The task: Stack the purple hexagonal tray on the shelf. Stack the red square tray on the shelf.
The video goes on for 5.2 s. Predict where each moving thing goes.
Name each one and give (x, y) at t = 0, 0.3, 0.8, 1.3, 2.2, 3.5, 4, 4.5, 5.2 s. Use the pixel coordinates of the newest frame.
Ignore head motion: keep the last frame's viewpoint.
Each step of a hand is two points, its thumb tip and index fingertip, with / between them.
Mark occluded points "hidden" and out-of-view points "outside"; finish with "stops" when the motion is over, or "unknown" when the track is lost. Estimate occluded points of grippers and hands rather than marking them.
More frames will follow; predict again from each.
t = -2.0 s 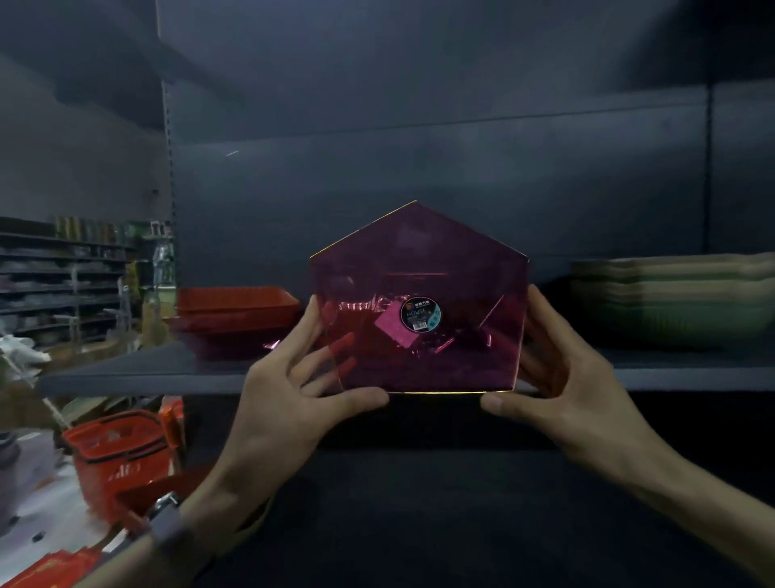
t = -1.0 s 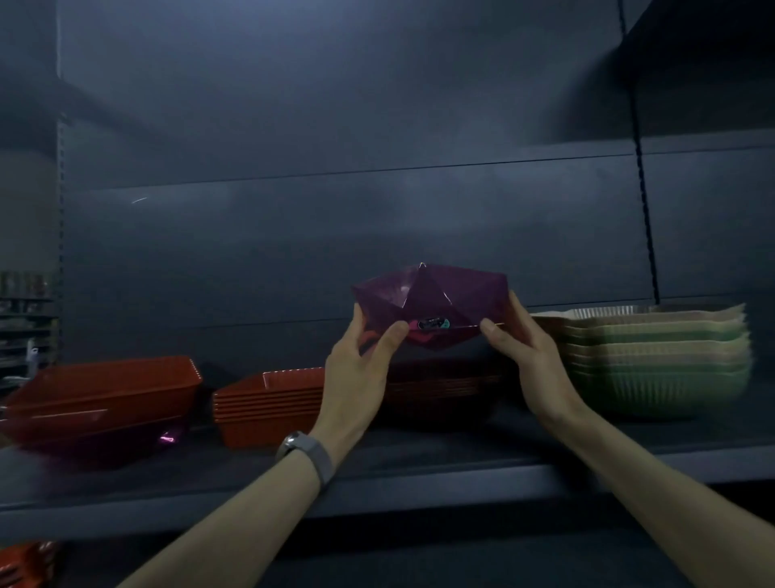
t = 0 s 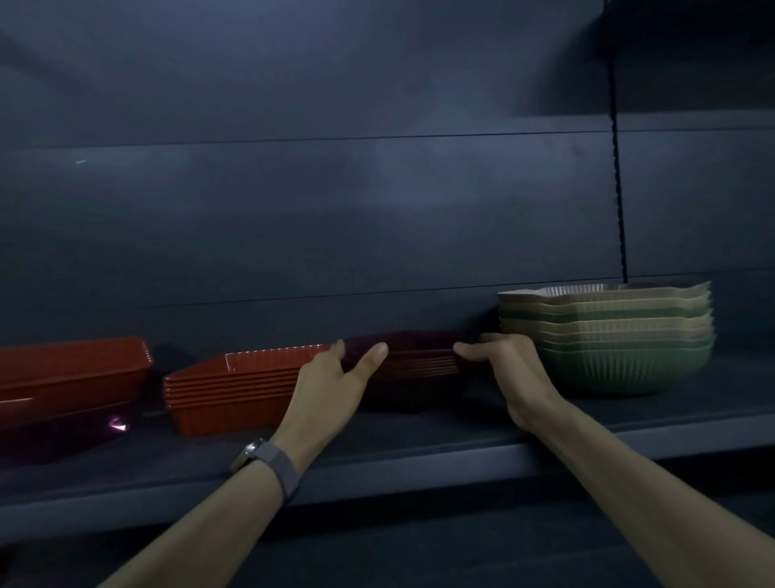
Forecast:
purple hexagonal tray: (406, 353) (407, 357) (406, 358) (389, 359) stops
red square tray: (67, 377) (67, 377) (67, 377) (67, 377) (75, 375) (59, 352) (128, 305) (247, 324) (259, 361)
left hand: (384, 344)/(342, 334) (388, 347)/(341, 332) (390, 350)/(340, 339) (368, 352)/(336, 340) outside outside outside (155, 334)/(152, 322) (182, 367)/(182, 364)
right hand: (452, 348)/(454, 353) (454, 336)/(469, 325) (452, 337)/(477, 324) (444, 326)/(454, 313) (112, 361)/(119, 341) (113, 341)/(103, 333) (158, 297)/(177, 282) (277, 327)/(298, 320) (295, 357)/(311, 351)

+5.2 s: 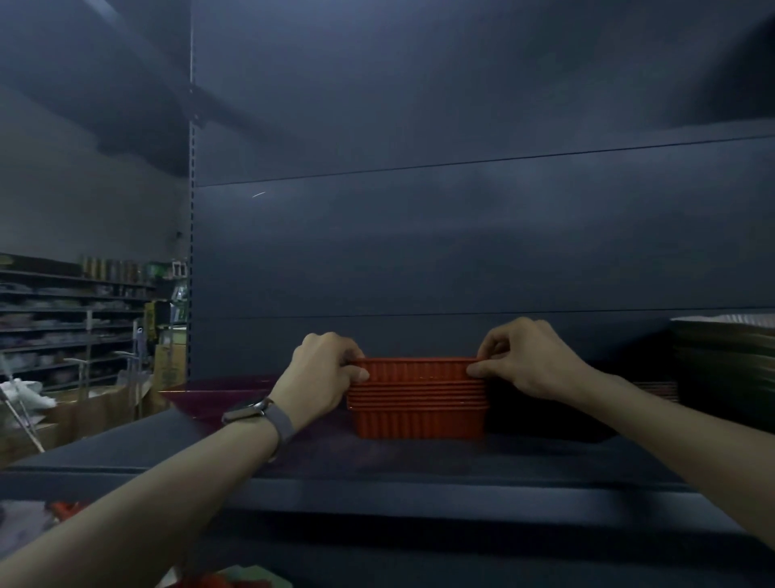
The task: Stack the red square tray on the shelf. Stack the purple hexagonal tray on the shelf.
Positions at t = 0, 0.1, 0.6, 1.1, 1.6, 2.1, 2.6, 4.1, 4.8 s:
purple hexagonal tray: (236, 399) (236, 399) (236, 399) (236, 399) (236, 399) (236, 399) (236, 399) (236, 402) (309, 359)
left hand: (362, 373)/(362, 370) (356, 373)/(357, 379) (348, 380)/(346, 399) (368, 399)/(362, 380) (363, 414)/(367, 397) (352, 419)/(360, 411) (308, 389)/(330, 380) (197, 397)/(197, 404) (273, 383)/(270, 381)
right hand: (466, 372)/(481, 368) (464, 376)/(478, 372) (470, 369)/(476, 370) (466, 402)/(480, 365) (462, 416)/(487, 360) (477, 412)/(484, 377) (395, 414)/(397, 417) (262, 381)/(309, 397) (347, 374)/(362, 360)

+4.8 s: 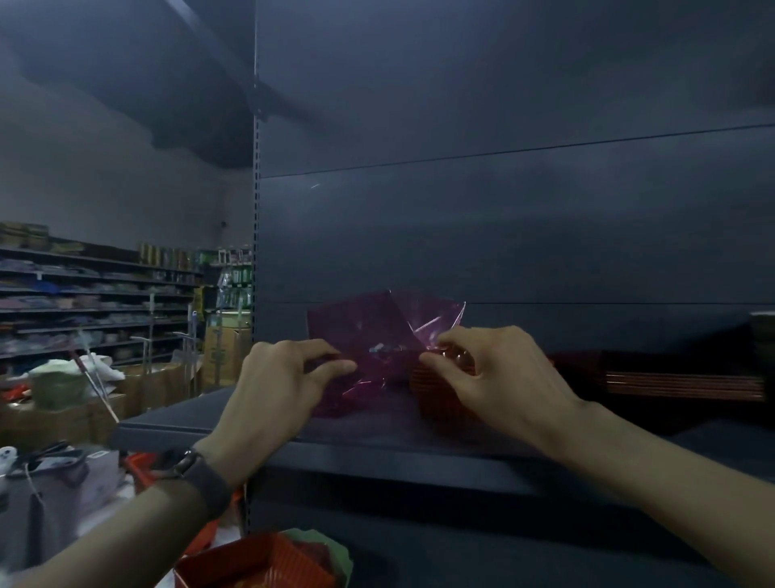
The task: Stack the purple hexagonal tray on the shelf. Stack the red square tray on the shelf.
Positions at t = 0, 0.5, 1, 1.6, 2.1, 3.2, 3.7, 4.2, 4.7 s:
purple hexagonal tray: (385, 339) (515, 305) (646, 334) (652, 293) (648, 343) (640, 373) (638, 373) (618, 371) (618, 371)
left hand: (352, 361)/(347, 359) (512, 357)/(493, 343) (582, 364)/(585, 328) (640, 311)/(627, 309) (621, 343)/(622, 335) (638, 369)/(614, 373) (629, 370)/(603, 355) (474, 469)/(495, 452) outside/(254, 587)
right hand: (423, 355)/(433, 343) (606, 354)/(600, 350) outside (769, 329)/(771, 309) (748, 347)/(751, 343) (726, 365)/(741, 389) (727, 371)/(734, 362) (547, 467)/(541, 469) outside

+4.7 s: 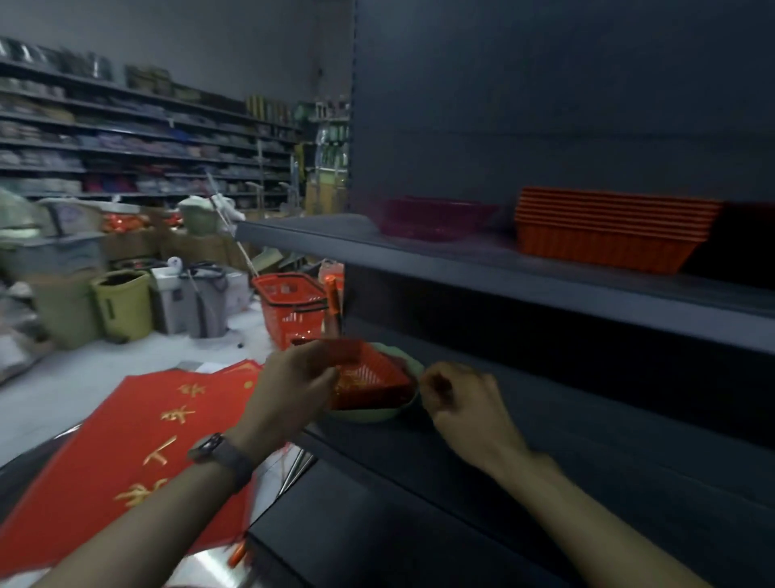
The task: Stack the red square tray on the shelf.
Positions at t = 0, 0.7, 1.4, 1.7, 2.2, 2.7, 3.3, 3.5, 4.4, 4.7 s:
red square tray: (361, 373) (349, 366) (369, 361) (399, 385) (359, 395) (316, 291) (487, 72) (584, 55) (636, 159) (622, 178)
left hand: (330, 375)/(351, 355) (336, 399)/(332, 394) (379, 395)/(369, 393) (419, 417)/(411, 415) (299, 403)/(288, 352) (243, 306)/(199, 300) (382, 105)/(351, 86) (469, 97)/(446, 77) (555, 156)/(550, 160) (545, 165)/(546, 169)
right hand: (431, 390)/(421, 391) (355, 401)/(361, 388) (360, 419)/(376, 375) (404, 423)/(423, 404) (428, 426)/(446, 396) (440, 303)/(451, 278) (611, 135)/(619, 110) (703, 111)/(716, 78) (723, 175)/(734, 155) (711, 177)/(716, 168)

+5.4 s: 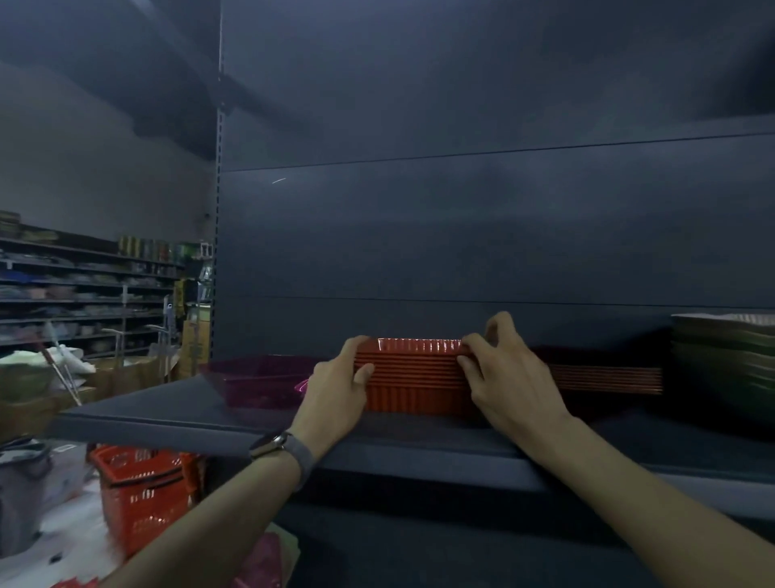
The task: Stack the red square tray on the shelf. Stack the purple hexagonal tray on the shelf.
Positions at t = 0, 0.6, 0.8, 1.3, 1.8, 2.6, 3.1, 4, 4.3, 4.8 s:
purple hexagonal tray: (260, 381) (260, 381) (260, 381) (260, 381) (255, 384) (265, 382) (239, 334) (495, 268) (573, 304) (587, 362)
left hand: (367, 362)/(372, 340) (368, 367)/(371, 349) (367, 368)/(370, 347) (289, 364)/(309, 340) (188, 386)/(210, 356) (241, 388)/(230, 398) (204, 379)/(208, 381) (466, 332)/(463, 326) (515, 316)/(517, 325) (537, 346)/(529, 358)
right hand: (462, 355)/(474, 357) (463, 362)/(475, 354) (463, 363)/(476, 355) (387, 369)/(391, 341) (292, 378)/(306, 359) (301, 387)/(325, 379) (305, 373)/(305, 373) (571, 325)/(567, 317) (640, 323)/(638, 323) (647, 349)/(651, 350)

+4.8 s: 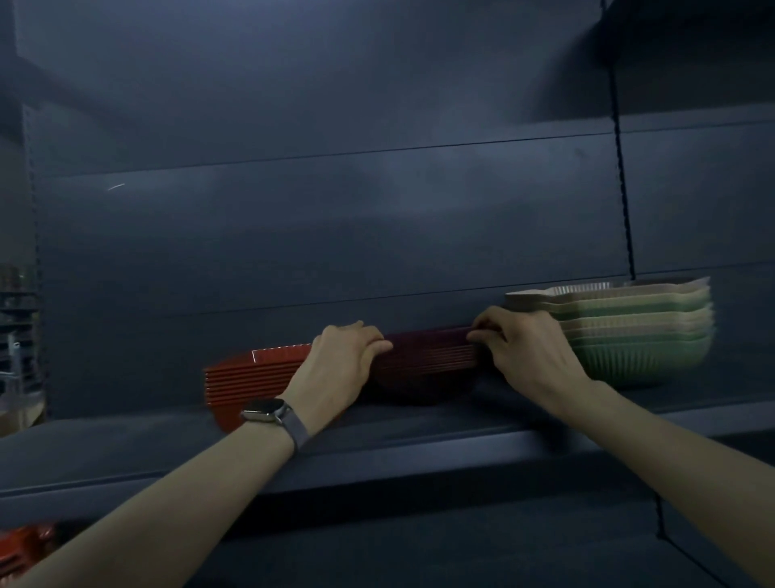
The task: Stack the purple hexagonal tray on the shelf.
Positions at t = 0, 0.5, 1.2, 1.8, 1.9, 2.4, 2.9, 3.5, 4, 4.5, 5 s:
purple hexagonal tray: (424, 348) (428, 352) (429, 353) (428, 353) (427, 354) (418, 366) (400, 385) hidden hidden hidden hidden
left hand: (383, 339)/(380, 351) (401, 367)/(394, 344) (399, 377)/(377, 333) (393, 367)/(401, 355) (394, 368)/(401, 354) (373, 376)/(372, 348) outside/(216, 577) outside outside outside outside
right hand: (472, 328)/(477, 329) (472, 344)/(480, 343) (463, 362)/(477, 346) (474, 349)/(474, 344) (475, 350)/(474, 343) (469, 370)/(466, 363) (246, 569)/(240, 547) outside outside outside outside

